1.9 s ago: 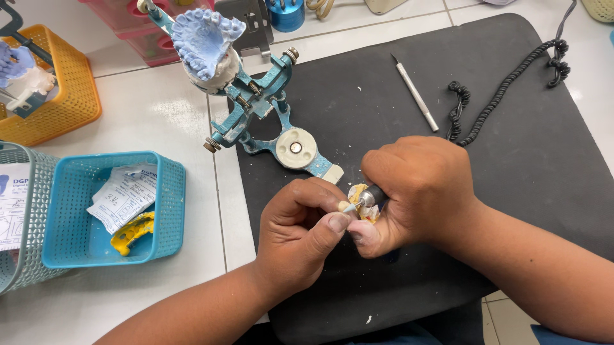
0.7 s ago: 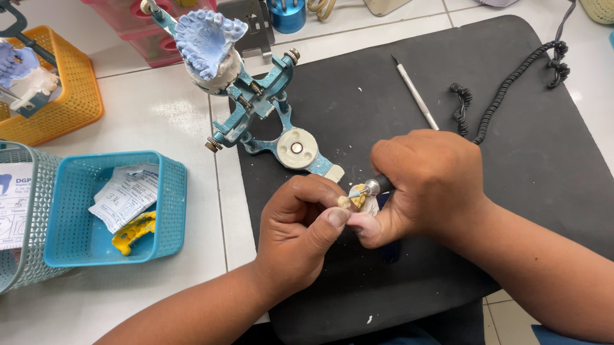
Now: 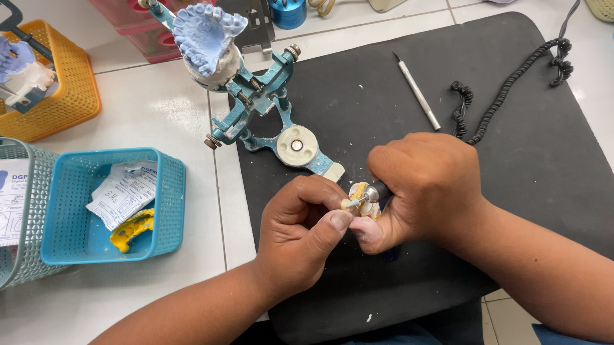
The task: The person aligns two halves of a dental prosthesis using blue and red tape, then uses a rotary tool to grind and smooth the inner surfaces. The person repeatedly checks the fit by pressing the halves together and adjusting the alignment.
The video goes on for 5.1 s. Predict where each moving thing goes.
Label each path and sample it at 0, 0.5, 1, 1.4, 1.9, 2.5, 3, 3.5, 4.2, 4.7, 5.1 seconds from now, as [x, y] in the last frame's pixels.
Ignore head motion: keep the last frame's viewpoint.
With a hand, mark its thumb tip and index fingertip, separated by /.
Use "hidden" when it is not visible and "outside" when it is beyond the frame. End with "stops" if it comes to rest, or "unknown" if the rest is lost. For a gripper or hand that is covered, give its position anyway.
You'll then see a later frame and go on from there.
black rotary handpiece: [380, 191] [379, 184] [404, 114] [399, 134] [474, 157] stops
small tooth-colored dental crown: [345, 204] [344, 196] [311, 164] [333, 160] [344, 174] [348, 173] [334, 177] [334, 180] hidden hidden hidden
small yellow dental cast: hidden hidden [318, 207] [318, 207] [318, 207] [306, 202] [321, 186] [323, 190] [334, 168] [327, 178] [327, 178]
blue and red articulating paper strip: [388, 242] [388, 242] [388, 242] [388, 242] [388, 242] [388, 242] [388, 242] [388, 242] [388, 242] [389, 221] [431, 222]
left hand: [340, 217]/[337, 210] [340, 211]/[337, 205] [311, 168]/[302, 173] [339, 168]/[326, 137] [348, 181]/[349, 160] [304, 224]/[292, 192] [328, 194]/[312, 183] [334, 194]/[314, 190] [343, 192]/[339, 151] [327, 192]/[331, 155] [333, 196]/[334, 155]
right hand: [339, 230]/[397, 185] [337, 216]/[400, 183] [399, 125]/[407, 110] [387, 135]/[396, 111] [350, 175]/[347, 164] [355, 182]/[345, 166] [348, 185]/[336, 170] [350, 186]/[337, 174] [363, 156]/[352, 149] [379, 189]/[368, 172] [437, 161]/[426, 159]

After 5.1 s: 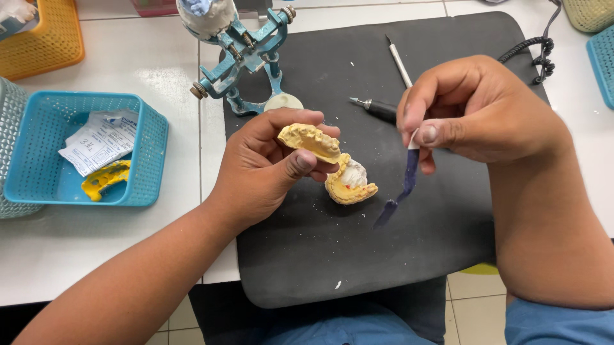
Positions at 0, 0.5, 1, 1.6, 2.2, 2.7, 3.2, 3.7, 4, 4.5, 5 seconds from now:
small tooth-colored dental crown: hidden hidden hidden hidden [303, 129] [298, 122] [289, 110] [276, 100] [285, 110] [315, 148] hidden
small yellow dental cast: [310, 142] [310, 138] [330, 170] [325, 165] [286, 136] [283, 129] [274, 117] [259, 106] [266, 117] [299, 146] [317, 162]
yellow dental cast with white base: [350, 181] [350, 181] [350, 181] [350, 181] [355, 184] [355, 165] [344, 172] [342, 148] [383, 99] [404, 81] [386, 133]
blue and red articulating paper strip: [405, 187] [396, 90] [346, 127] [343, 149] [312, 112] [309, 102] [296, 88] [280, 76] [292, 87] [328, 130] [340, 153]
left hand: [314, 157]/[319, 120] [317, 159]/[309, 125] [336, 195]/[325, 157] [330, 192]/[322, 153] [289, 164]/[269, 126] [288, 155]/[265, 120] [281, 141]/[257, 109] [266, 130]/[244, 96] [271, 139]/[253, 104] [303, 175]/[290, 131] [323, 189]/[318, 143]
right hand: [416, 132]/[407, 129] [446, 57]/[444, 55] [381, 112]/[384, 109] [380, 155]/[378, 144] [371, 207]/[329, 171] [387, 180]/[346, 153] [368, 182]/[334, 161] [341, 180]/[324, 118] [392, 114]/[359, 64] [453, 81]/[378, 52] [437, 135]/[361, 93]

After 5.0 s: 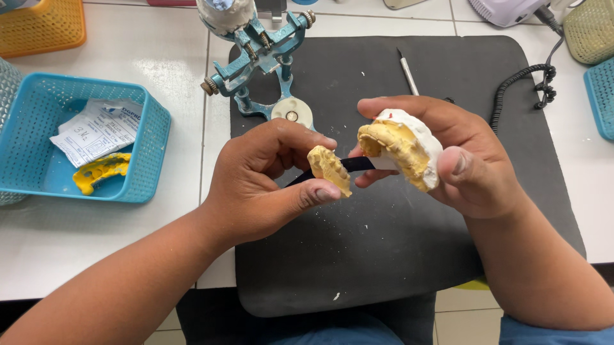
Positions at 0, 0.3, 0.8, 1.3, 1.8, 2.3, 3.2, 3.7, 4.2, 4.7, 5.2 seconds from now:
small yellow dental cast: [330, 171] [330, 167] [330, 171] [328, 199] [347, 200] [326, 196] [320, 194] [315, 215] [318, 220] [318, 242] [312, 262]
yellow dental cast with white base: [401, 148] [391, 166] [375, 180] [362, 192] [368, 182] [357, 171] [335, 163] [333, 177] [336, 185] [339, 209] [339, 232]
blue and red articulating paper strip: [356, 164] [350, 162] [299, 176] [331, 160] [297, 215] [347, 230] [366, 213] [353, 235] [362, 231] [370, 250] [354, 274]
left hand: [334, 199]/[331, 151] [334, 199]/[331, 150] [341, 206]/[329, 153] [321, 202]/[323, 188] [349, 212]/[333, 206] [346, 233]/[337, 116] [340, 222]/[331, 141] [353, 236]/[334, 152] [354, 238]/[338, 160] [356, 252]/[344, 183] [360, 270]/[353, 211]
right hand: [458, 155]/[377, 105] [430, 189]/[374, 118] [403, 220]/[371, 129] [373, 244]/[368, 155] [360, 232]/[375, 147] [382, 231]/[378, 149] [349, 205]/[361, 181] [347, 215]/[355, 197] [363, 224]/[362, 198] [361, 230]/[361, 211] [358, 227]/[358, 228]

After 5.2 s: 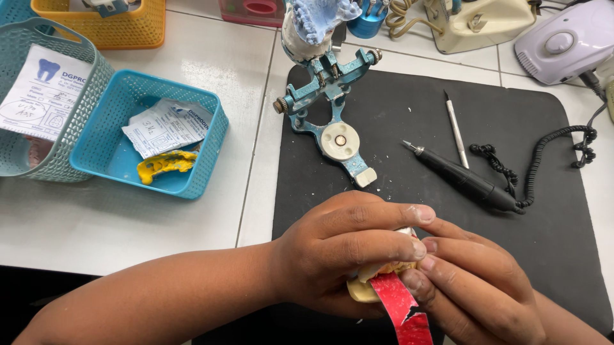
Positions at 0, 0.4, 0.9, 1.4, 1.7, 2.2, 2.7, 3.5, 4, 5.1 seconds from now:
small yellow dental cast: [364, 289] [368, 286] [374, 279] [376, 263] [374, 269] [358, 281] [339, 249] [394, 214] [402, 205] [401, 214]
yellow dental cast with white base: [390, 265] [389, 259] [391, 251] [386, 241] [379, 246] [363, 258] [359, 219] [385, 212] [390, 204] [388, 207]
blue and red articulating paper strip: [406, 309] [413, 305] [427, 298] [422, 281] [420, 277] [361, 305] [364, 256] [419, 260] [428, 253] [427, 274]
left hand: [407, 305]/[414, 249] [408, 304]/[412, 245] [406, 296]/[409, 235] [399, 288]/[409, 233] [397, 291]/[410, 246] [368, 321]/[380, 247] [378, 271]/[370, 207] [407, 243]/[399, 191] [382, 245]/[395, 199] [387, 258]/[393, 223]
right hand: [403, 261]/[408, 263] [402, 257]/[410, 258] [404, 259]/[413, 257] [411, 281]/[419, 220] [406, 273]/[406, 247] [391, 291]/[412, 273] [384, 260]/[407, 243] [409, 236]/[402, 201] [417, 225]/[404, 195] [420, 242]/[411, 201]

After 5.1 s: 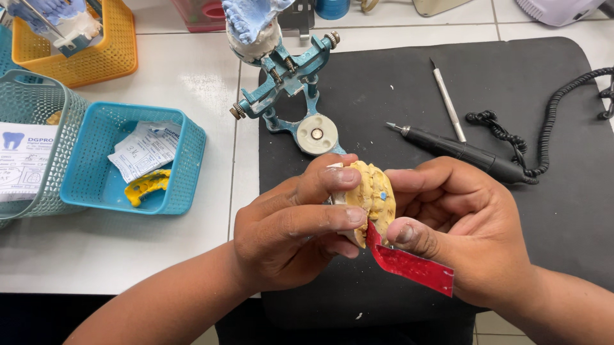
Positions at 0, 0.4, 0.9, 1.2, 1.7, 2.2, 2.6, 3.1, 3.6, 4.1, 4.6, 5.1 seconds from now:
small tooth-colored dental crown: hidden hidden hidden hidden hidden hidden hidden hidden hidden [391, 161] [405, 162] [375, 218]
small yellow dental cast: [381, 202] [388, 223] [390, 226] [394, 214] [386, 182] [393, 215] [395, 230] [382, 235] [383, 226] [392, 142] [405, 143] [385, 196]
yellow dental cast with white base: [353, 199] [355, 216] [354, 218] [358, 211] [354, 195] [359, 211] [358, 223] [350, 227] [351, 220] [318, 148] [318, 152] [342, 193]
blue and red articulating paper strip: [407, 265] [390, 292] [386, 296] [410, 290] [417, 228] [410, 293] [391, 304] [370, 305] [370, 298] [359, 164] [352, 170] [342, 137]
left hand: [361, 253]/[355, 216] [362, 274]/[356, 252] [362, 277]/[358, 253] [364, 271]/[361, 242] [361, 242]/[359, 198] [362, 269]/[359, 242] [359, 283]/[357, 262] [356, 282]/[348, 263] [359, 271]/[349, 247] [304, 142]/[318, 115] [285, 149]/[316, 114] [335, 237]/[326, 185]
right hand: [402, 230]/[391, 187] [408, 257]/[403, 210] [409, 259]/[405, 210] [414, 245]/[410, 199] [405, 204]/[395, 167] [411, 246]/[410, 202] [413, 264]/[411, 214] [403, 275]/[401, 220] [403, 264]/[400, 212] [416, 141]/[392, 116] [431, 145]/[407, 107] [404, 224]/[401, 172]

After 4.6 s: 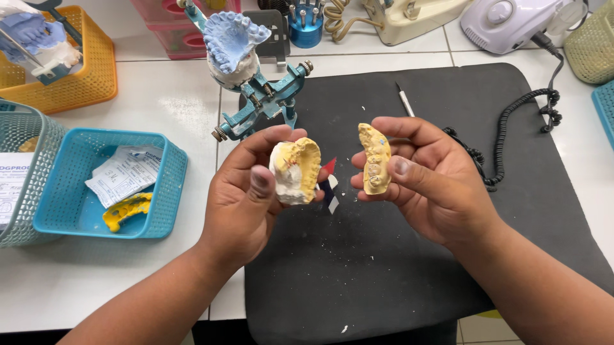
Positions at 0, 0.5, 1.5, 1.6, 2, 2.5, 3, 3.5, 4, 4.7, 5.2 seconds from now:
small tooth-colored dental crown: [376, 177] [351, 231] [350, 236] [350, 236] [353, 237] [354, 237] [354, 240] [355, 246] [354, 241] stops
small yellow dental cast: [375, 160] [359, 210] [355, 216] [355, 216] [358, 217] [359, 216] [358, 219] [359, 223] [360, 219] stops
yellow dental cast with white base: [296, 172] [319, 209] [327, 217] stops
blue and red articulating paper strip: [329, 187] [319, 157] stops
left hand: [264, 170]/[292, 137] [315, 250]/[304, 202] [327, 263]/[315, 212] [329, 263]/[318, 213] [330, 264]/[319, 211] [335, 266]/[320, 215] [339, 266]/[321, 219] [338, 270]/[324, 222] [337, 267]/[325, 216] [336, 266]/[320, 208] [338, 269]/[321, 214]
right hand: [397, 162]/[375, 128] [377, 235]/[372, 187] [372, 240]/[367, 194] [371, 241]/[367, 195] [376, 240]/[371, 195] [377, 239]/[373, 196] [377, 243]/[373, 202] [381, 250]/[372, 210] [379, 245]/[372, 206] [381, 243]/[378, 209] [383, 242]/[380, 203]

